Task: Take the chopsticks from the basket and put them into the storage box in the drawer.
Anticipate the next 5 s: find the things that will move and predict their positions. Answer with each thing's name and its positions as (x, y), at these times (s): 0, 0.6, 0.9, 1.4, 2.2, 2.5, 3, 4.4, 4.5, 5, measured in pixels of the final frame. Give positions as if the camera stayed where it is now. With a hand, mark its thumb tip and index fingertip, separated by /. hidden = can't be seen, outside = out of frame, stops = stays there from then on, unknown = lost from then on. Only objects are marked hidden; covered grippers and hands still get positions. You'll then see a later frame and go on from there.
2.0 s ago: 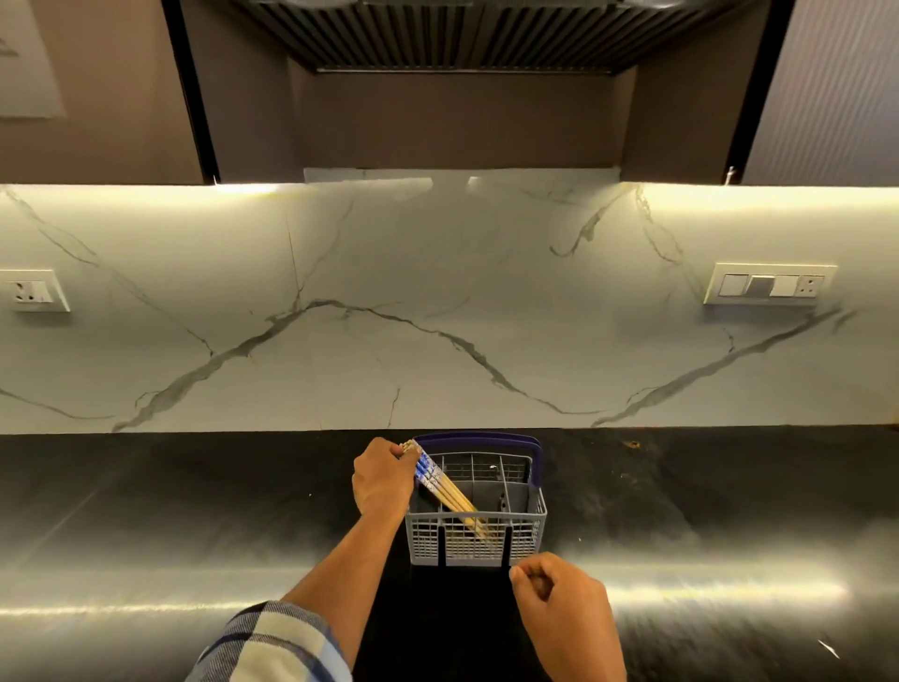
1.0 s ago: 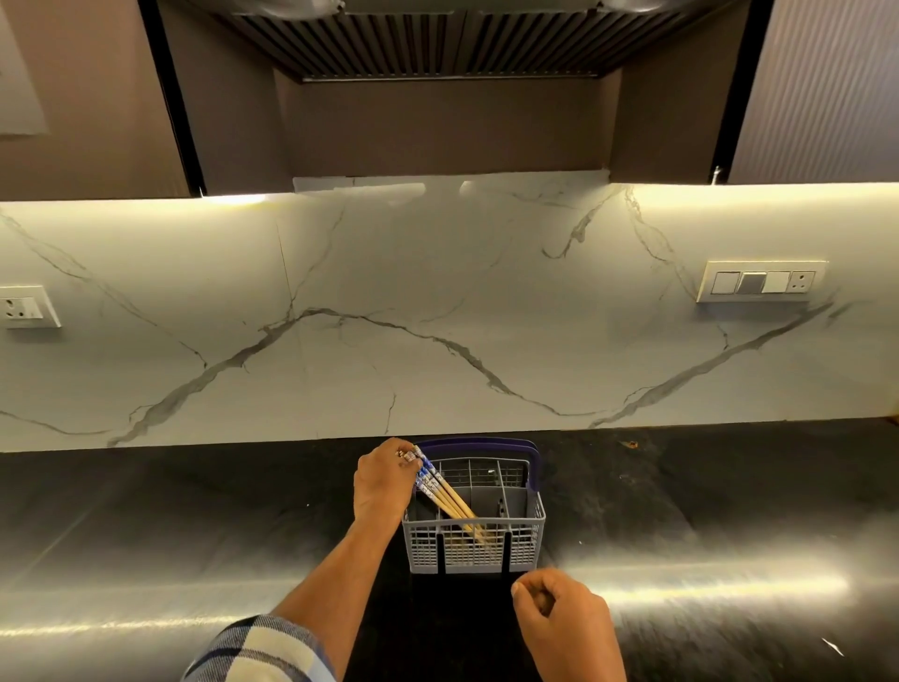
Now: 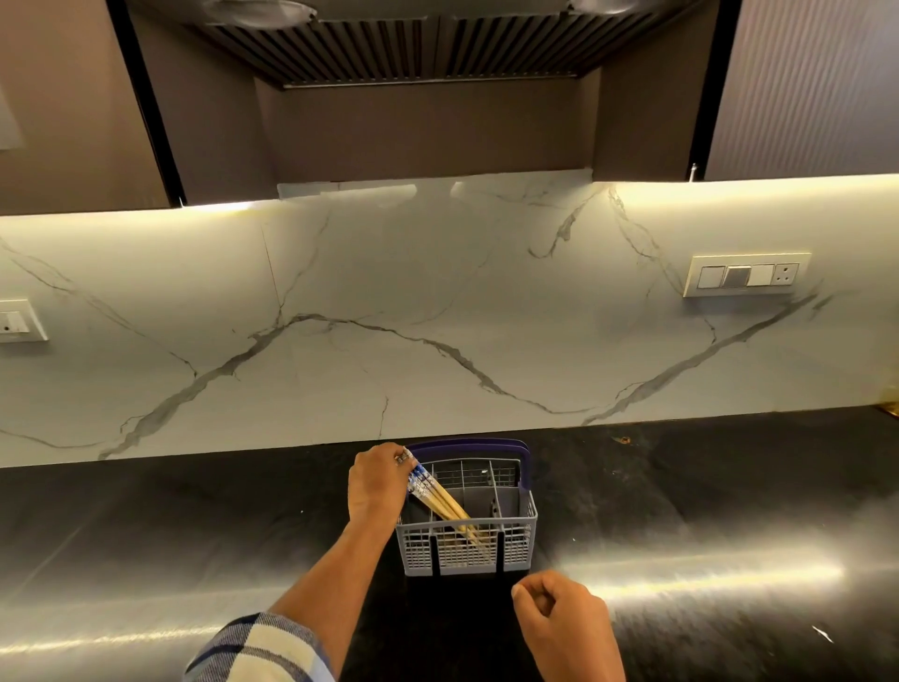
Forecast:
pair of wooden chopsticks with blue-white tops: hidden hidden (449, 503) (453, 480) (512, 466) (516, 500) (524, 518) outside outside outside
left hand: (410, 458)/(408, 456) (419, 454)/(416, 462) (423, 456)/(420, 457) (426, 419)/(425, 416) (478, 357)/(476, 332) (503, 393)/(514, 377) (515, 412)/(527, 396) outside outside outside
right hand: (512, 579)/(512, 583) (520, 579)/(521, 583) (523, 580)/(522, 585) (511, 555)/(507, 556) (492, 427)/(469, 433) (511, 448)/(477, 454) (520, 457)/(488, 469) outside outside outside

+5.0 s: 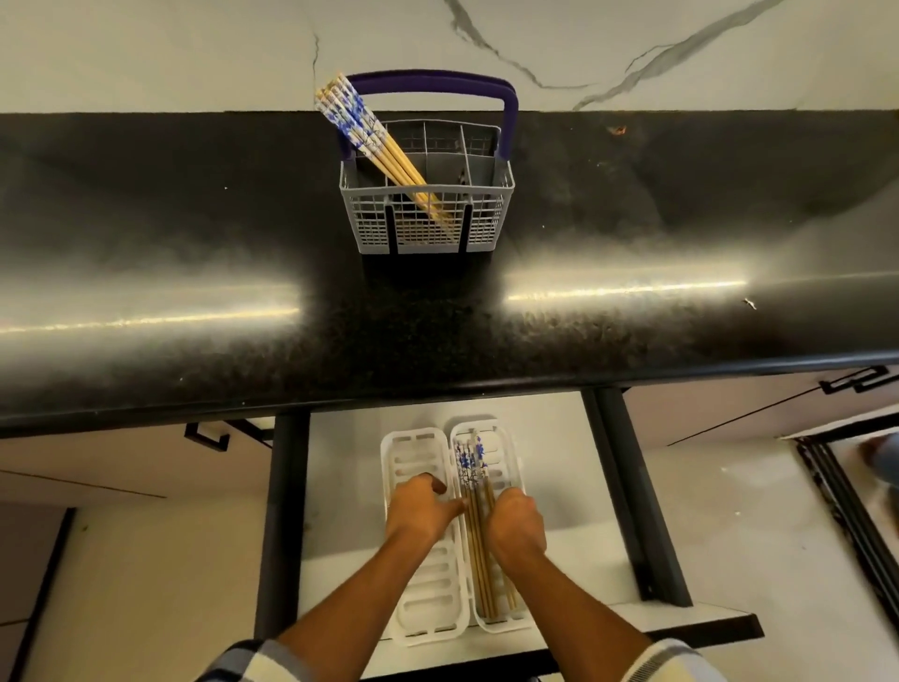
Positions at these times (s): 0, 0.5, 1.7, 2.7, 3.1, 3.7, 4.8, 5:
pair of wooden chopsticks with blue-white tops: (493, 518) (483, 521) (486, 523) (511, 522) (512, 525) (484, 526) hidden hidden
left hand: (471, 500)/(443, 489) (470, 499)/(448, 494) (465, 502)/(451, 504) (424, 462)/(423, 465) (409, 447)/(410, 454) (449, 519)/(454, 528) (318, 121)/(305, 114) (321, 110)/(315, 110)
right hand: (499, 505)/(499, 508) (495, 508)/(493, 504) (485, 512)/(485, 505) (509, 450)/(510, 457) (496, 520)/(492, 512) (489, 542)/(484, 526) (371, 141)/(376, 144) (370, 138)/(373, 144)

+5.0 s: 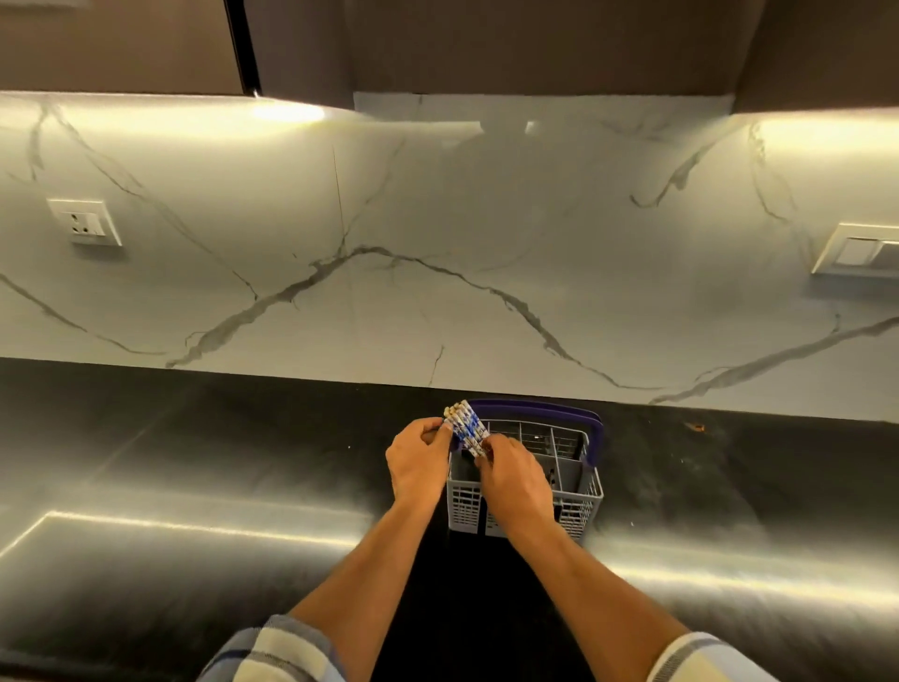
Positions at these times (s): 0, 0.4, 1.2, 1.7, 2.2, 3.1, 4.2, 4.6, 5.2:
pair of wooden chopsticks with blue-white tops: hidden hidden hidden (499, 451) (523, 393) (640, 548) outside outside outside
left hand: (446, 426)/(441, 423) (468, 440)/(467, 440) (462, 412)/(457, 397) (465, 406)/(465, 393) (515, 345)/(522, 327) (607, 398)/(617, 397) outside outside outside
right hand: (480, 449)/(481, 450) (478, 448)/(476, 448) (484, 431)/(481, 425) (488, 432)/(483, 428) (514, 367)/(506, 366) (627, 542)/(611, 548) outside outside outside

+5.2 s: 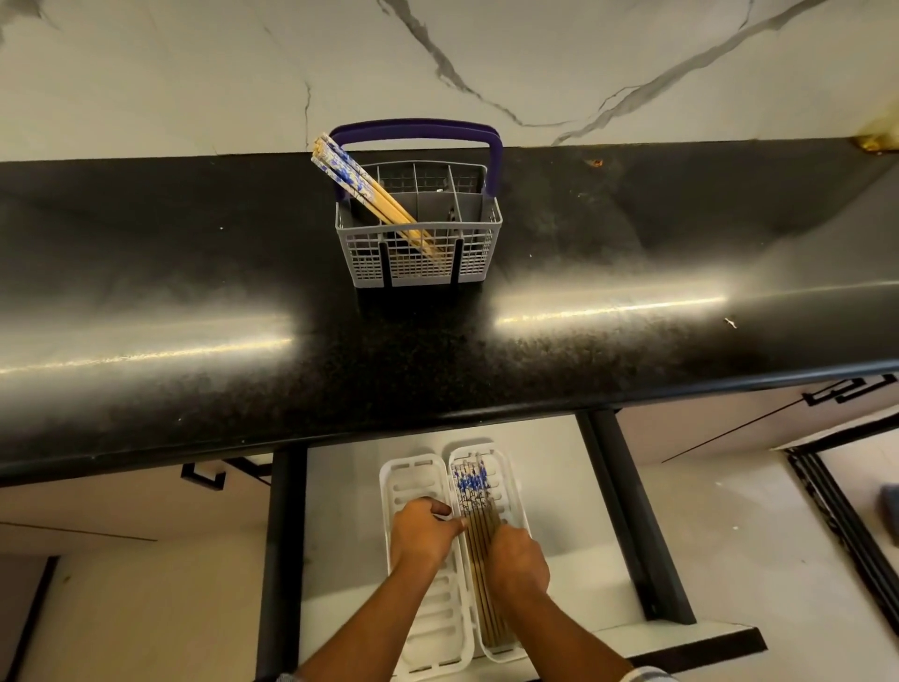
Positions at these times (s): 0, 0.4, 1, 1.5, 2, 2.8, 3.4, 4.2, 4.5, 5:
pair of wooden chopsticks with blue-white tops: hidden hidden hidden hidden hidden (374, 185) (364, 116) outside (506, 156) (402, 442)
left hand: (471, 519)/(454, 514) (470, 518)/(453, 514) (471, 518)/(453, 515) (466, 494)/(438, 487) (366, 283)/(354, 274) (307, 136)/(330, 147) (310, 32)/(324, 23) outside outside (388, 353)/(387, 315)
right hand: (499, 540)/(496, 535) (491, 540)/(489, 535) (492, 542)/(490, 537) (499, 524)/(500, 514) (496, 300)/(494, 299) (367, 173)/(366, 175) (361, 102)/(353, 111) outside (476, 55)/(455, 83) (410, 439)/(399, 443)

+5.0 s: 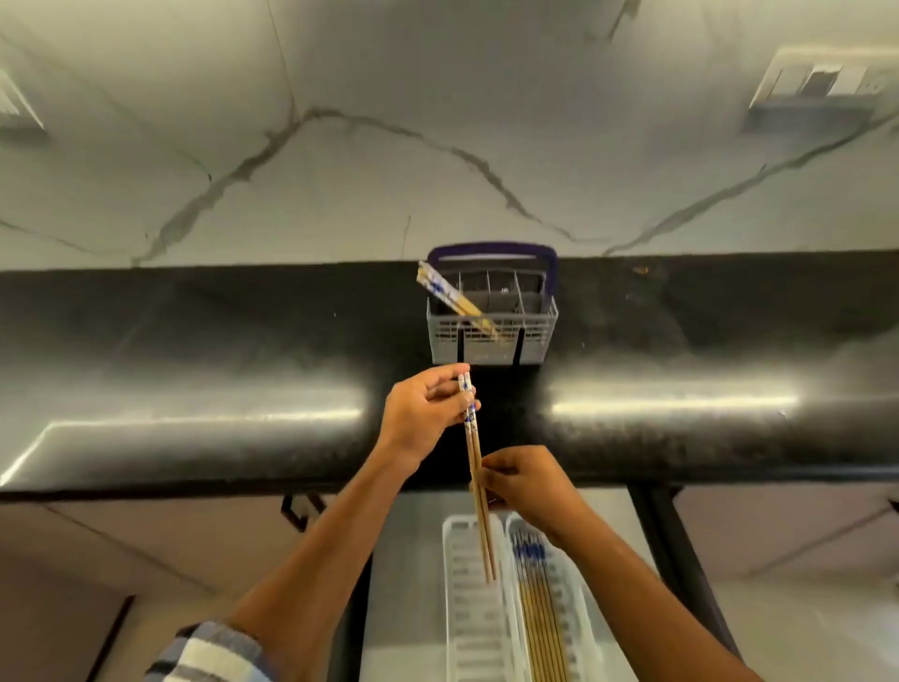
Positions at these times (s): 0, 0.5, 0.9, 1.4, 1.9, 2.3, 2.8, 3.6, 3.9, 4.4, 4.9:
pair of wooden chopsticks with blue-white tops: (478, 475) (475, 599) (458, 623) (460, 628) (456, 629) (455, 626) (454, 617) stops
pair of wooden chopsticks with blue-white tops: hidden hidden hidden hidden hidden hidden hidden hidden (462, 293) (462, 280) (461, 152)
left hand: (468, 407)/(468, 378) (448, 540)/(453, 519) (440, 602)/(435, 583) (441, 593)/(441, 587) (443, 600)/(443, 594) (443, 602)/(444, 597) (411, 543)/(416, 563) (406, 261)/(420, 260) (418, 259)/(432, 261) (424, 238)/(436, 239) (454, 98)/(463, 77)
right hand: (479, 482)/(471, 485) (479, 602)/(468, 606) (468, 619)/(459, 625) (471, 608)/(468, 612) (463, 613)/(462, 616) (460, 616)/(460, 619) (464, 544)/(460, 555) (441, 271)/(436, 274) (444, 267)/(443, 271) (444, 253)/(438, 259) (455, 117)/(444, 111)

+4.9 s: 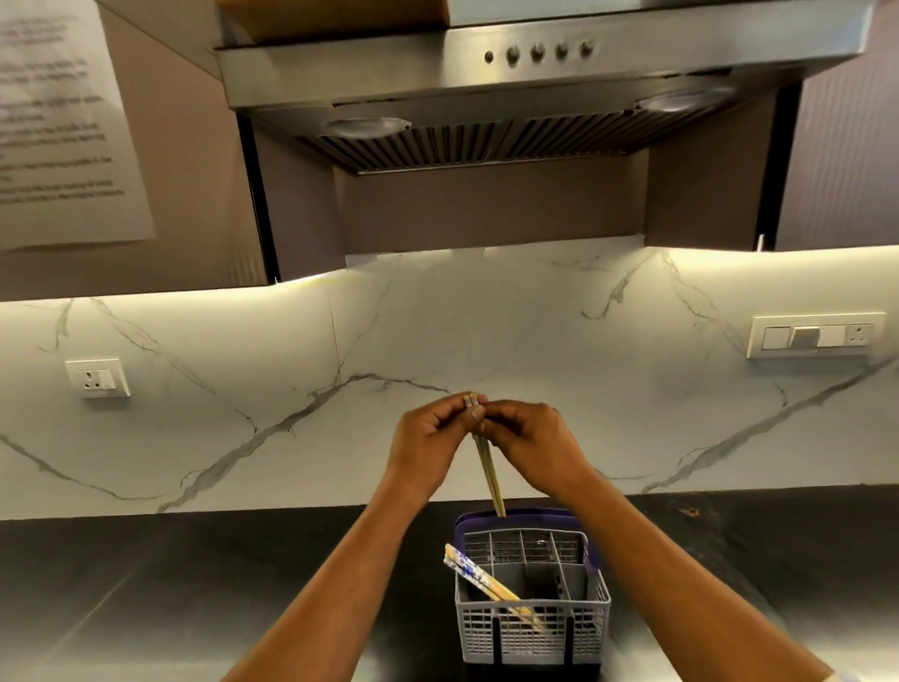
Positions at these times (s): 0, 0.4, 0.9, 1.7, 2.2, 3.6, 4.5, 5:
pair of wooden chopsticks with blue-white tops: (486, 456) (484, 464) outside outside outside outside hidden hidden
left hand: (477, 412)/(485, 397) (465, 368)/(474, 356) outside outside outside outside (427, 585)/(432, 570) (459, 538)/(450, 551)
right hand: (479, 424)/(469, 416) (504, 517)/(492, 516) outside outside outside outside (509, 620)/(505, 619) (558, 638)/(555, 630)

